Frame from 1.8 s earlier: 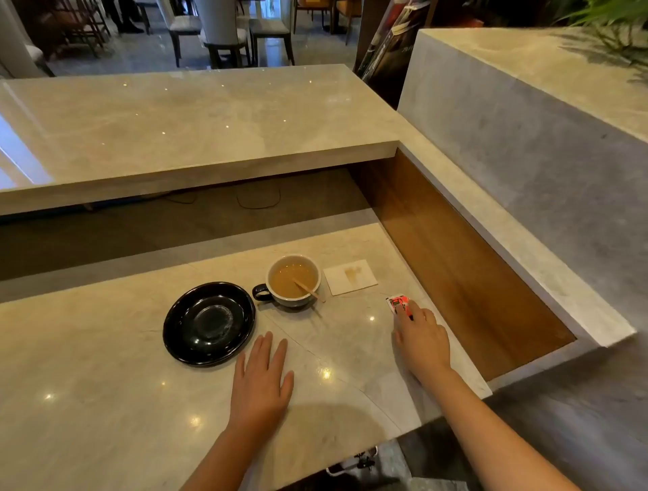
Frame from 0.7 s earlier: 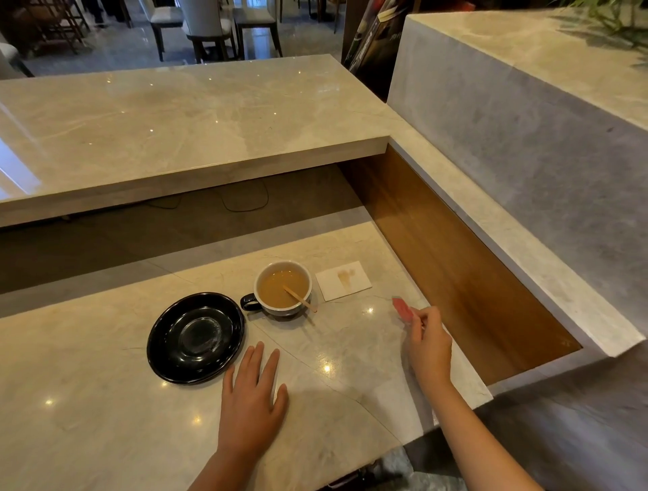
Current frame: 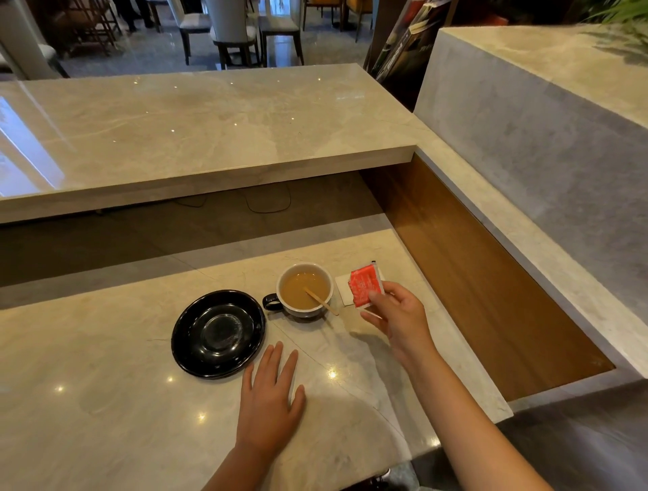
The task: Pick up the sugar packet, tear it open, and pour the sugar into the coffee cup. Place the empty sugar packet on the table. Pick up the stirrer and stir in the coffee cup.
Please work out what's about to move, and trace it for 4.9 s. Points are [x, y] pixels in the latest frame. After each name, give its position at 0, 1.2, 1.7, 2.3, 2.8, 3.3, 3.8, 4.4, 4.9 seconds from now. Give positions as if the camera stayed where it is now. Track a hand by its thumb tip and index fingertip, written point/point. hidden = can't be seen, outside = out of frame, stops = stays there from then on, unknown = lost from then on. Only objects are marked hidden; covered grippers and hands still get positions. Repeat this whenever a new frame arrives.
red sugar packet: [366, 284] [342, 261] [364, 258] [432, 297] [424, 315] [414, 318] stops
wooden stirrer: [319, 300] [319, 300] [319, 300] [319, 300] [319, 300] [319, 300] [319, 300] [310, 293] [332, 285]
right hand: [368, 291]/[367, 285] [346, 274]/[345, 264] [364, 277]/[360, 269] [434, 315]/[438, 313] [427, 328]/[425, 326] [407, 334]/[411, 330] [361, 343]/[364, 312] [320, 289]/[318, 281] [345, 278]/[340, 281]

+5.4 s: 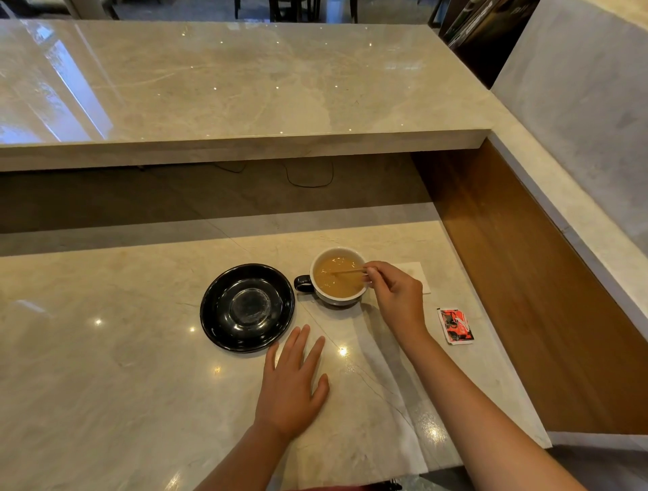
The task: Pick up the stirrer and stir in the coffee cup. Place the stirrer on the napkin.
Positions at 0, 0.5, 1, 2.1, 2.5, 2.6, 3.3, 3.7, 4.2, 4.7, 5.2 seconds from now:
wooden stirrer: [351, 270] [367, 278] [353, 269] [355, 266] [367, 283] [361, 287] [367, 273] [369, 290] [401, 287] [421, 279] [411, 295]
right hand: [373, 270]/[363, 266] [381, 273]/[375, 275] [375, 270]/[365, 266] [373, 267]/[365, 263] [380, 275]/[375, 278] [377, 278]/[370, 280] [378, 273]/[375, 274] [388, 281]/[376, 287] [441, 283]/[429, 285] [436, 299]/[431, 286] [424, 336]/[419, 322]

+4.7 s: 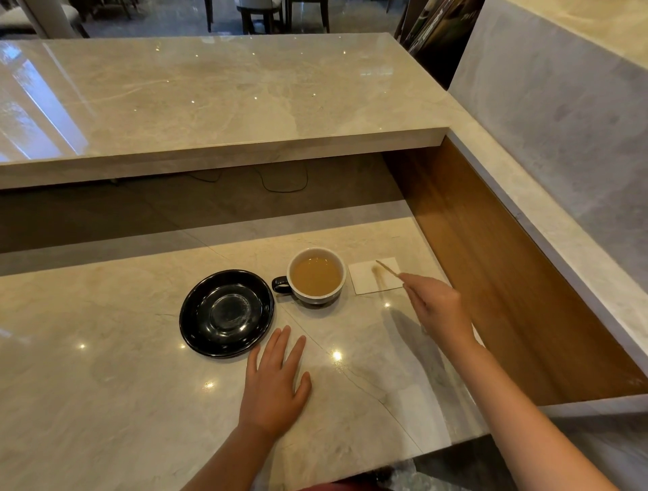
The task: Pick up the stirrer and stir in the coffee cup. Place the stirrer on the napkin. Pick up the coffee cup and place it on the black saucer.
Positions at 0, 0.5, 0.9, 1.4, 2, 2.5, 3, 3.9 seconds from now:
wooden stirrer: [392, 271] [384, 288] [378, 285] stops
black and white coffee cup: [316, 276] [316, 276] [316, 276] [316, 276] [312, 278] [311, 279] [250, 276] [214, 300]
right hand: [408, 290]/[403, 278] [400, 327]/[395, 313] [398, 338]/[395, 321] [372, 312]/[371, 294] [307, 304]/[298, 248] [302, 306]/[294, 253] [242, 311]/[230, 251] [208, 330]/[198, 274]

